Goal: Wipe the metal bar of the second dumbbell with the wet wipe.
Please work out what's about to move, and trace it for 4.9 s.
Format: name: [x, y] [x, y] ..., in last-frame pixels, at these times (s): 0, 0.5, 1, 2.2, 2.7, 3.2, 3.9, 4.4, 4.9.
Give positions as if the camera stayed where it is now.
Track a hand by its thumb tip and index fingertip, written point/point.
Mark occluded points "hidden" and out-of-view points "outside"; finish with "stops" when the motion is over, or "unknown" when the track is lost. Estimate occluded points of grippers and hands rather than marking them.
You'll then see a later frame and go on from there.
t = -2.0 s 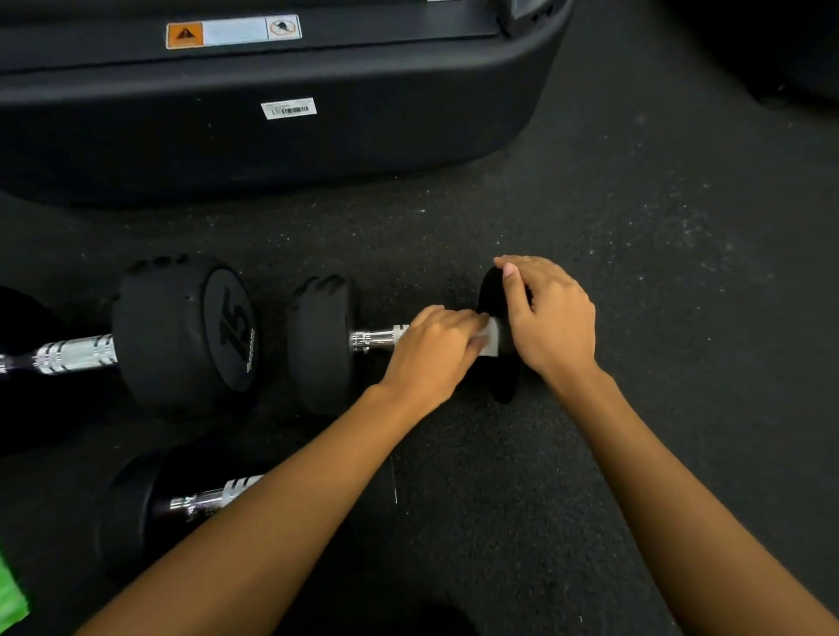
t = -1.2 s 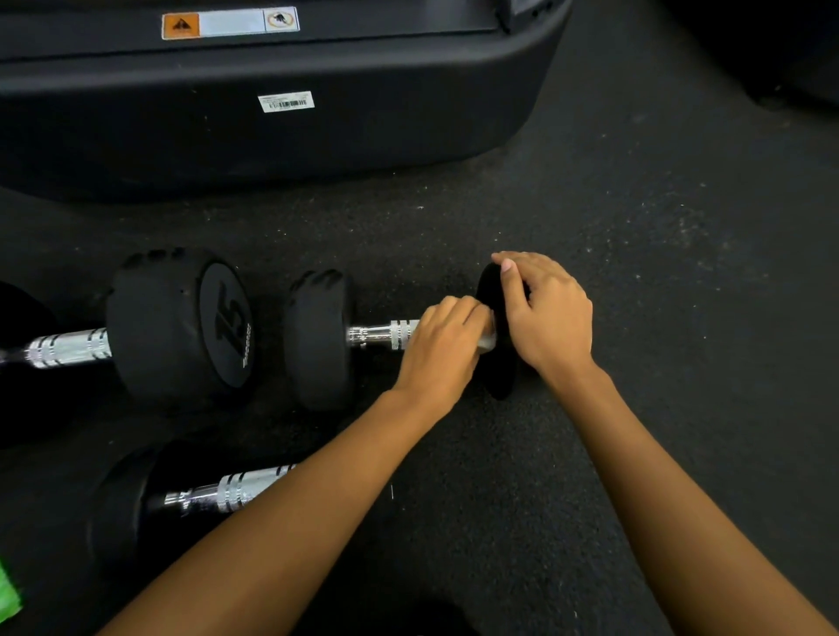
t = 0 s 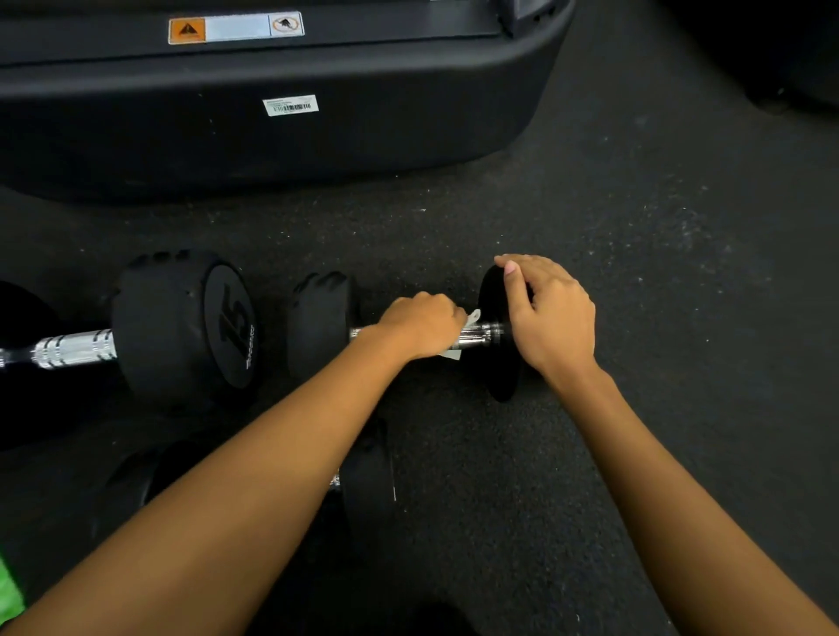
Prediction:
white wet wipe: [465, 328] [485, 333] [465, 337] [484, 329] [492, 327] [490, 332] [478, 344] [493, 337] [488, 340]
left hand: [462, 307]/[452, 326] [489, 326]/[484, 317] [445, 362]/[457, 342] [474, 303]/[461, 310] [474, 319]/[467, 312] [484, 317]/[481, 311] [462, 352]/[477, 333] [475, 354]/[488, 342] [471, 352]/[486, 331]

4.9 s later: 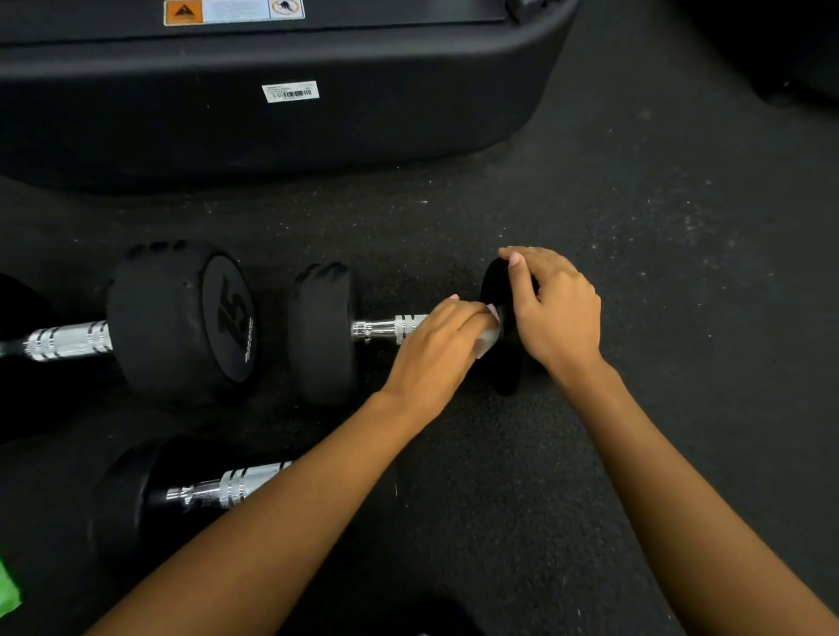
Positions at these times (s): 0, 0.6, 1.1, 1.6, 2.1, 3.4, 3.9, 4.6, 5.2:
white wet wipe: [489, 333] [491, 322] [482, 319] [489, 328] [492, 330] [474, 332] [469, 327] [489, 323] [488, 329]
left hand: [472, 346]/[487, 325] [482, 302]/[472, 312] [474, 298]/[461, 314] [487, 337]/[481, 309] [481, 346]/[485, 327] [456, 352]/[468, 327] [465, 316]/[462, 302] [484, 311]/[481, 309] [486, 325]/[483, 304]

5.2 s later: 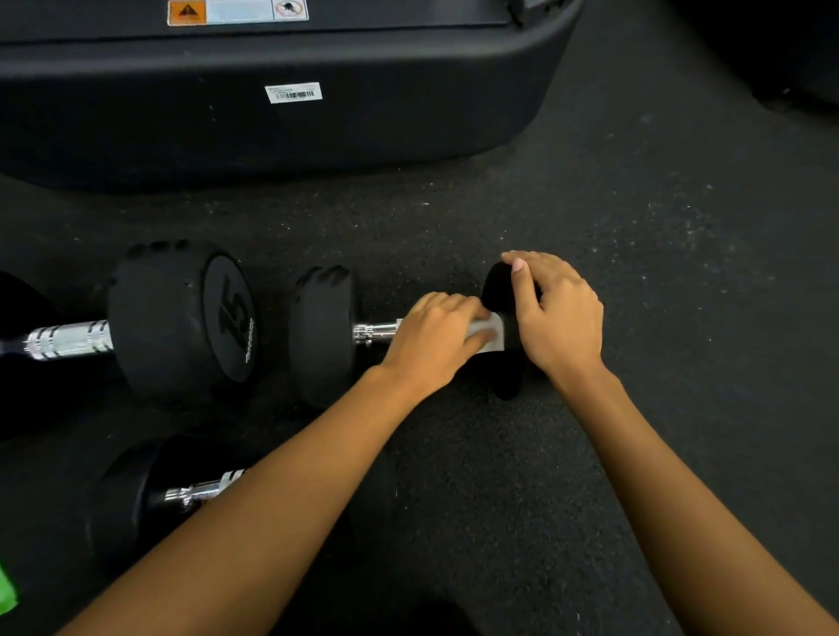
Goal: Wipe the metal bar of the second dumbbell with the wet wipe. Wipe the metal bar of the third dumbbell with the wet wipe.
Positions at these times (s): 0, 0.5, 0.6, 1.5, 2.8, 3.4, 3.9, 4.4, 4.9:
white wet wipe: [489, 332] [475, 339] [494, 335] [473, 320] [438, 334] [207, 438] [208, 491] [199, 489] [198, 495]
left hand: [487, 328]/[484, 306] [461, 353]/[471, 327] [477, 349]/[485, 326] [471, 305]/[461, 309] [430, 347]/[441, 327] [231, 456]/[235, 428] [66, 457]/[61, 452] [120, 481]/[147, 439] [116, 477]/[142, 443]
right hand: [522, 260]/[506, 256] [522, 259]/[507, 253] [522, 258]/[506, 252] [522, 257]/[506, 253] [509, 268]/[503, 248] [221, 430]/[216, 434] [229, 477]/[217, 452] [217, 471]/[206, 448] [180, 491]/[189, 469]

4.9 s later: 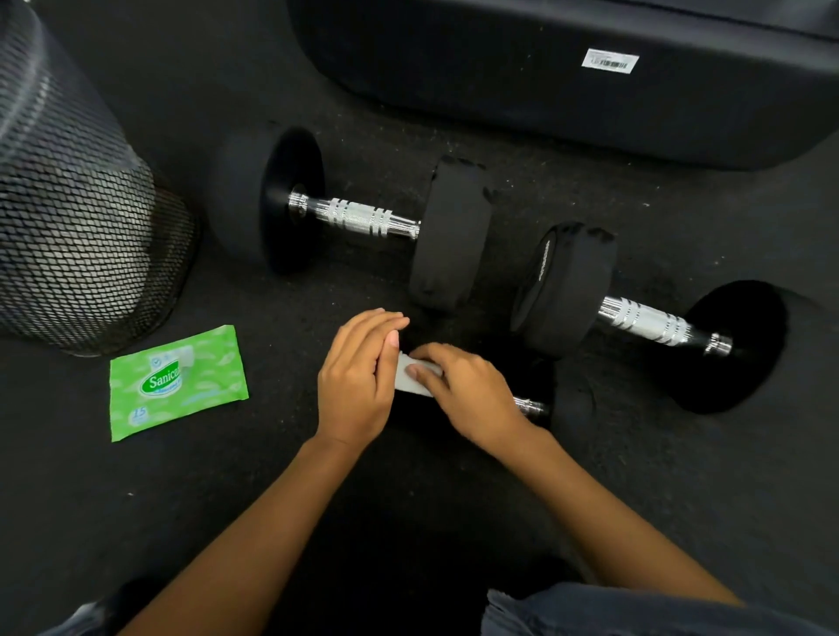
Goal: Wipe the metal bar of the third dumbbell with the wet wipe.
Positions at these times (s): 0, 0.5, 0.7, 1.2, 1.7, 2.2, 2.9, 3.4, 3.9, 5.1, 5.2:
white wet wipe: [414, 375] [414, 374] [413, 372] [432, 378] [425, 376] [412, 373] [420, 375] [417, 376] [435, 378] [417, 378] [429, 380]
right hand: [408, 365]/[409, 353] [406, 364]/[411, 352] [417, 394]/[416, 371] [435, 403]/[442, 378] [426, 365]/[422, 348] [423, 400]/[417, 374] [419, 375]/[424, 356] [425, 394]/[416, 365] [437, 406]/[445, 378] [416, 381]/[409, 357] [439, 400]/[432, 363]

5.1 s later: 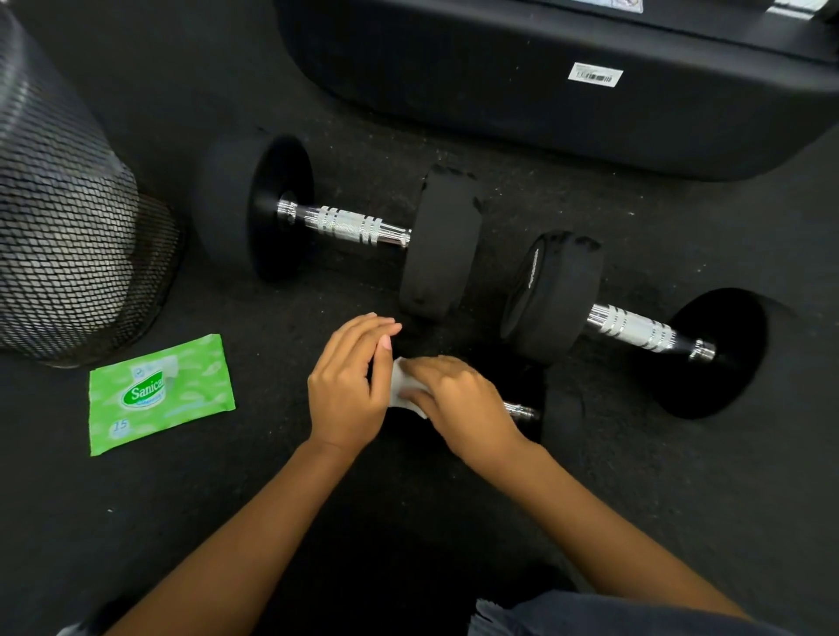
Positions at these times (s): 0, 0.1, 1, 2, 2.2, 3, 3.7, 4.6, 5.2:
white wet wipe: [408, 387] [420, 389] [406, 381] [418, 387] [405, 381] [433, 393] [425, 385] [412, 387] [410, 386]
right hand: [407, 391]/[399, 366] [430, 410]/[423, 372] [407, 392]/[400, 368] [420, 403]/[419, 369] [397, 373]/[397, 353] [438, 411]/[435, 374] [429, 376]/[429, 372] [421, 406]/[409, 367] [405, 378]/[396, 346]

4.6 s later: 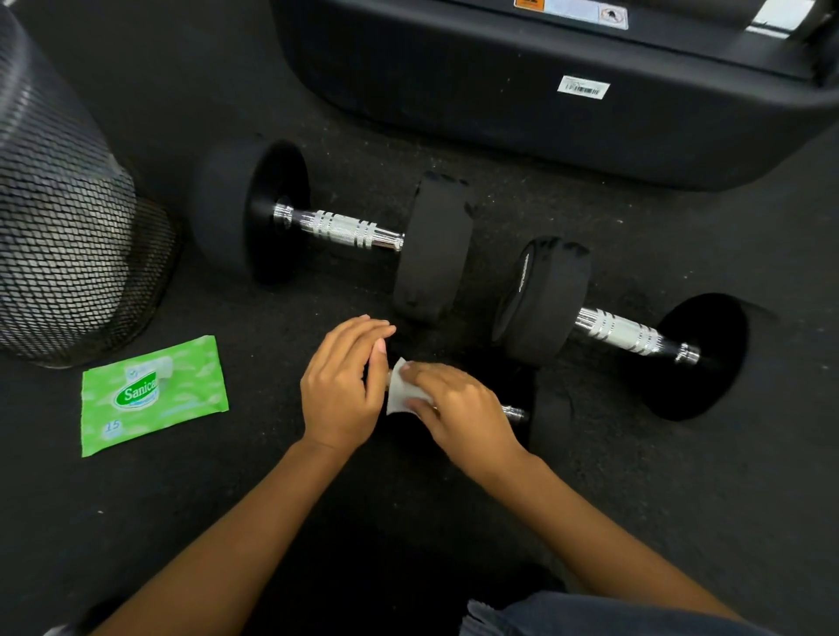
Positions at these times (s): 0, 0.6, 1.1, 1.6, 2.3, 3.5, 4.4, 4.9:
white wet wipe: [404, 388] [402, 386] [401, 382] [400, 383] [401, 382] [411, 389] [451, 401] [503, 415]
left hand: [374, 337]/[386, 323] [375, 338]/[386, 323] [374, 337]/[386, 323] [375, 337]/[385, 324] [374, 337]/[386, 322] [375, 337]/[385, 324] [437, 400]/[438, 372] [487, 417]/[486, 390]
right hand: [413, 406]/[401, 368] [397, 379]/[389, 348] [390, 374]/[390, 353] [388, 376]/[391, 356] [395, 376]/[394, 359] [432, 427]/[416, 385] [541, 393]/[539, 364] [546, 391]/[534, 369]

